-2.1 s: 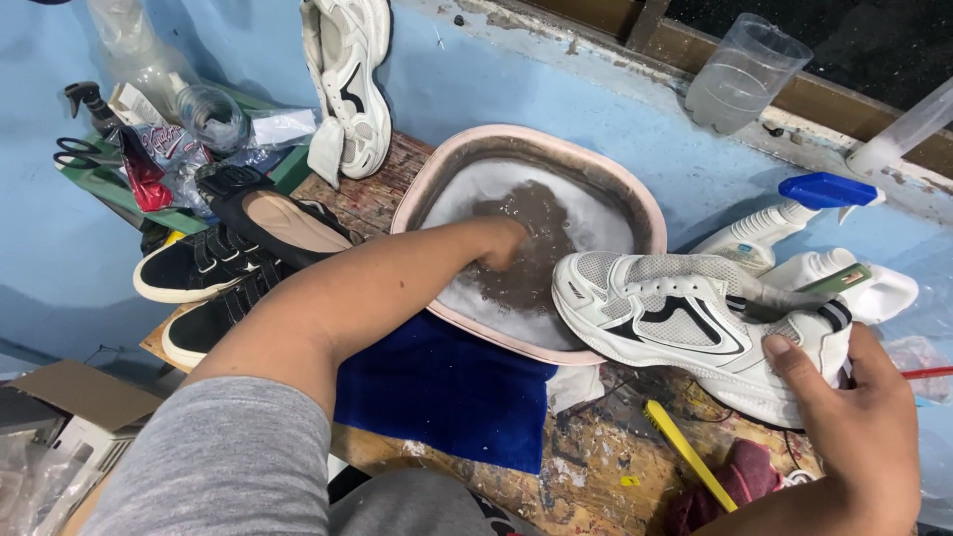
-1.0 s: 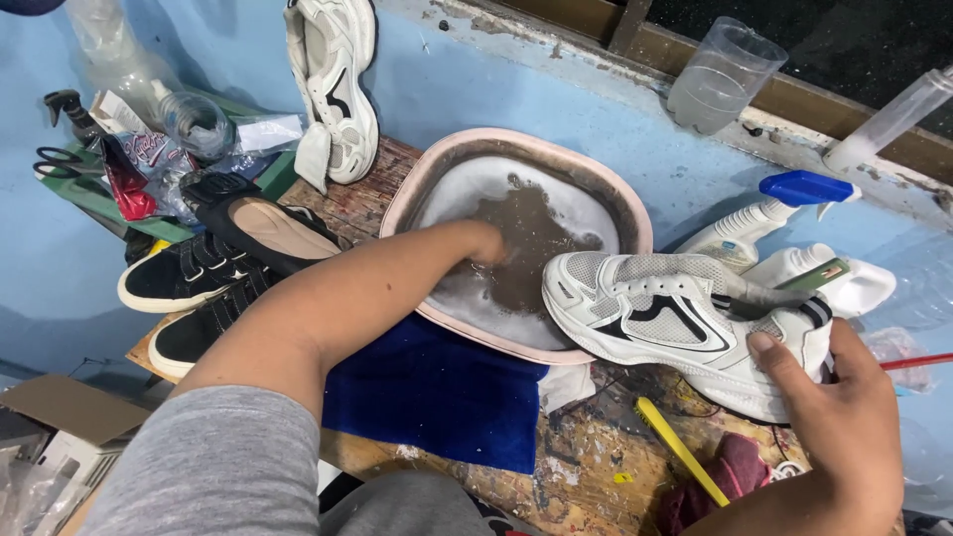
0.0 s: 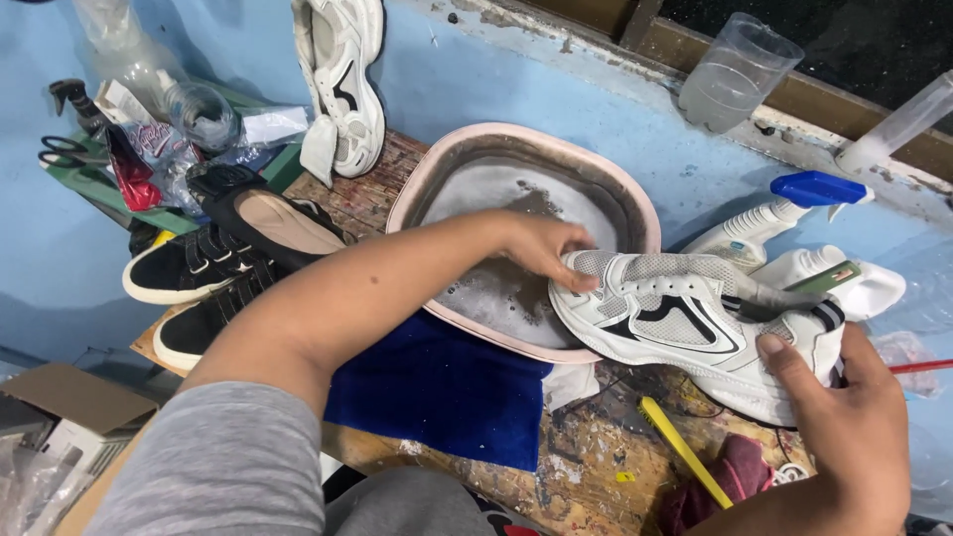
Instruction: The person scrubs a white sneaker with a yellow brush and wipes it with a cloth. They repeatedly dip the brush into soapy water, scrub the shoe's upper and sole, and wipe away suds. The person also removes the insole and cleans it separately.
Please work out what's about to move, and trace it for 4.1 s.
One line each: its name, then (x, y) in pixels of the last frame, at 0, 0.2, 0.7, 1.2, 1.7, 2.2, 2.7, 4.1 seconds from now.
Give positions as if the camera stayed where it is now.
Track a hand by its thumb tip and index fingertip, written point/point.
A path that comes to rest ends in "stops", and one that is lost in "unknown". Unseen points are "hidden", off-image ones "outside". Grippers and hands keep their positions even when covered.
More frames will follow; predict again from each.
left hand: (593, 295)/(591, 251) (597, 296)/(589, 293) (568, 317)/(604, 259) (581, 244)/(595, 253) (581, 292)/(599, 274) (516, 262)/(530, 253) (552, 278)/(581, 248) (580, 289)/(571, 273)
right hand: (772, 342)/(792, 338) (771, 346)/(794, 344) (771, 348)/(797, 353) (773, 350)/(795, 356) (773, 353)/(791, 346) (770, 352)/(787, 360) (771, 354)/(788, 354) (776, 336)/(788, 336)

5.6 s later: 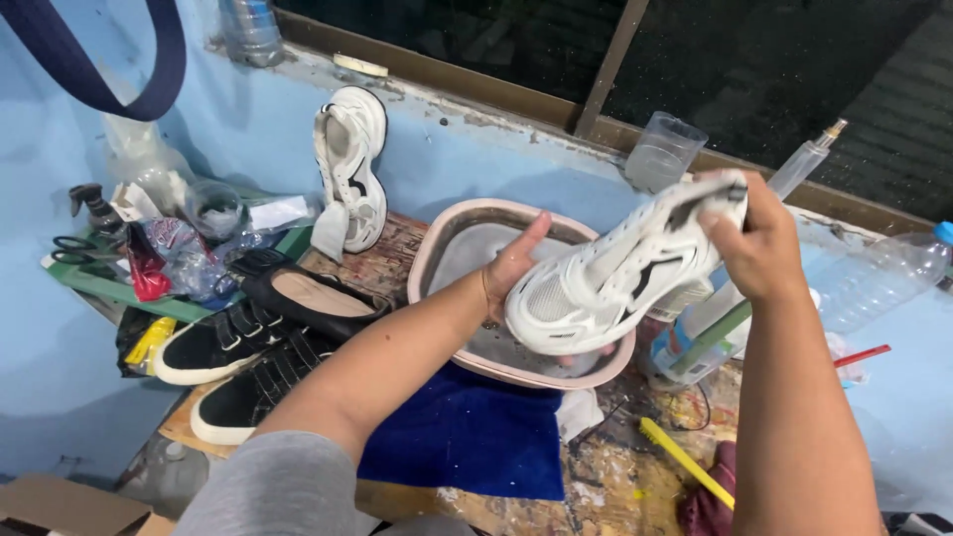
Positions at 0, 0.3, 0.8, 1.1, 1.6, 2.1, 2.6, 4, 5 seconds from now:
white sneaker with black stripes: (625, 271) (601, 236) (580, 203) (562, 195) (543, 176) (554, 182) (572, 191) (520, 215) (580, 467)
left hand: (547, 217)/(612, 284) (543, 216)/(596, 200) (550, 208)/(558, 188) (538, 201)/(527, 168) (521, 206)/(502, 166) (528, 204)/(511, 155) (541, 220)/(527, 161) (471, 170)/(515, 159) (603, 391)/(619, 399)
right hand: (706, 212)/(703, 182) (672, 166)/(684, 134) (643, 199)/(629, 164) (617, 209)/(629, 213) (555, 335)/(548, 332) (556, 304)/(557, 294) (631, 195)/(630, 194) (584, 299)/(582, 295) (728, 484)/(723, 411)

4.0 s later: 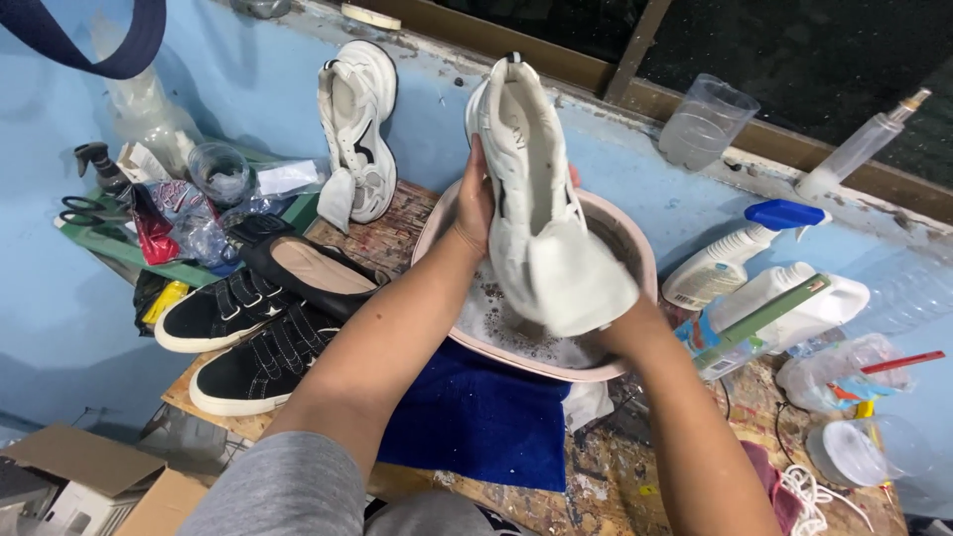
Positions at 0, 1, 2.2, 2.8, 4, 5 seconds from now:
white sneaker with black stripes: (529, 194) (575, 467) (562, 485) stops
yellow brush: (673, 448) (673, 448) (673, 448) (762, 433) (777, 363) (668, 414)
left hand: (476, 141)/(526, 130) (608, 387)/(625, 396) (597, 416)/(596, 423) (598, 413)/(596, 421) (602, 428)/(609, 420) (596, 433)/(606, 422)
right hand: (595, 289)/(593, 284) (734, 508)/(738, 424) (711, 459)/(697, 437) (778, 479)/(784, 471) (811, 406)/(823, 399) (704, 398)/(725, 420)

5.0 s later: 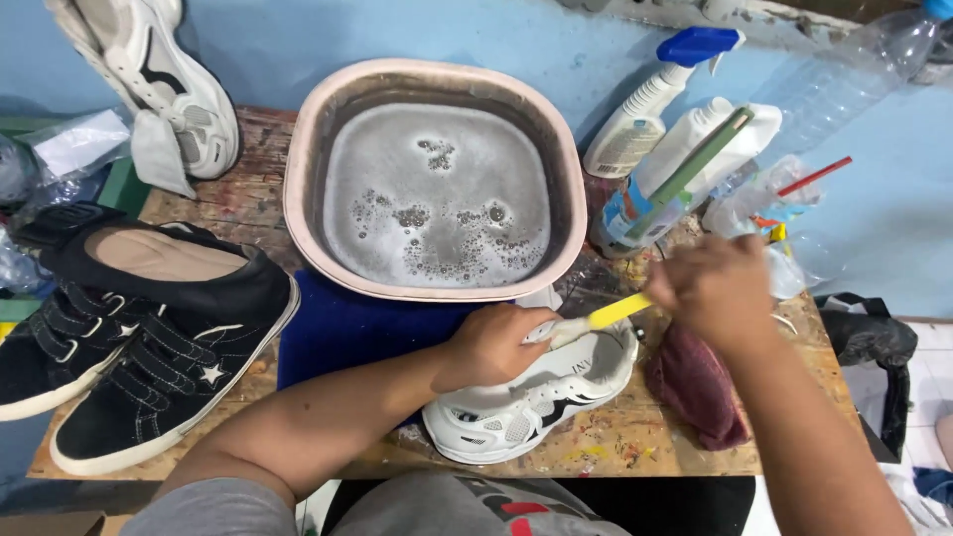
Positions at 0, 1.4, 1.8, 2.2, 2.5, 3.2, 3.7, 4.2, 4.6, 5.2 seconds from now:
white sneaker with black stripes: (529, 398) (607, 399) (616, 402) (644, 349) (631, 336) (640, 342) (631, 328) (638, 339) stops
yellow brush: (618, 311) (665, 379) (690, 403) (702, 442) (683, 378) (585, 319) (594, 331) (596, 328) (607, 343) (596, 334)
left hand: (549, 343)/(557, 327) (573, 372)/(565, 321) (579, 380)/(568, 329) (606, 387)/(588, 323) (597, 368)/(578, 328) (583, 382)/(596, 347) (572, 366)/(578, 330) (583, 372)/(592, 341) (583, 376)/(592, 346) (582, 381)/(591, 351)
right hand: (646, 278)/(669, 292) (684, 439)/(686, 388) (633, 457)/(683, 439) (690, 439)/(698, 426) (690, 393)/(708, 390) (592, 369)/(587, 344) (604, 378)/(599, 346) (619, 386)/(608, 353) (626, 394)/(615, 364) (617, 391)/(608, 356)

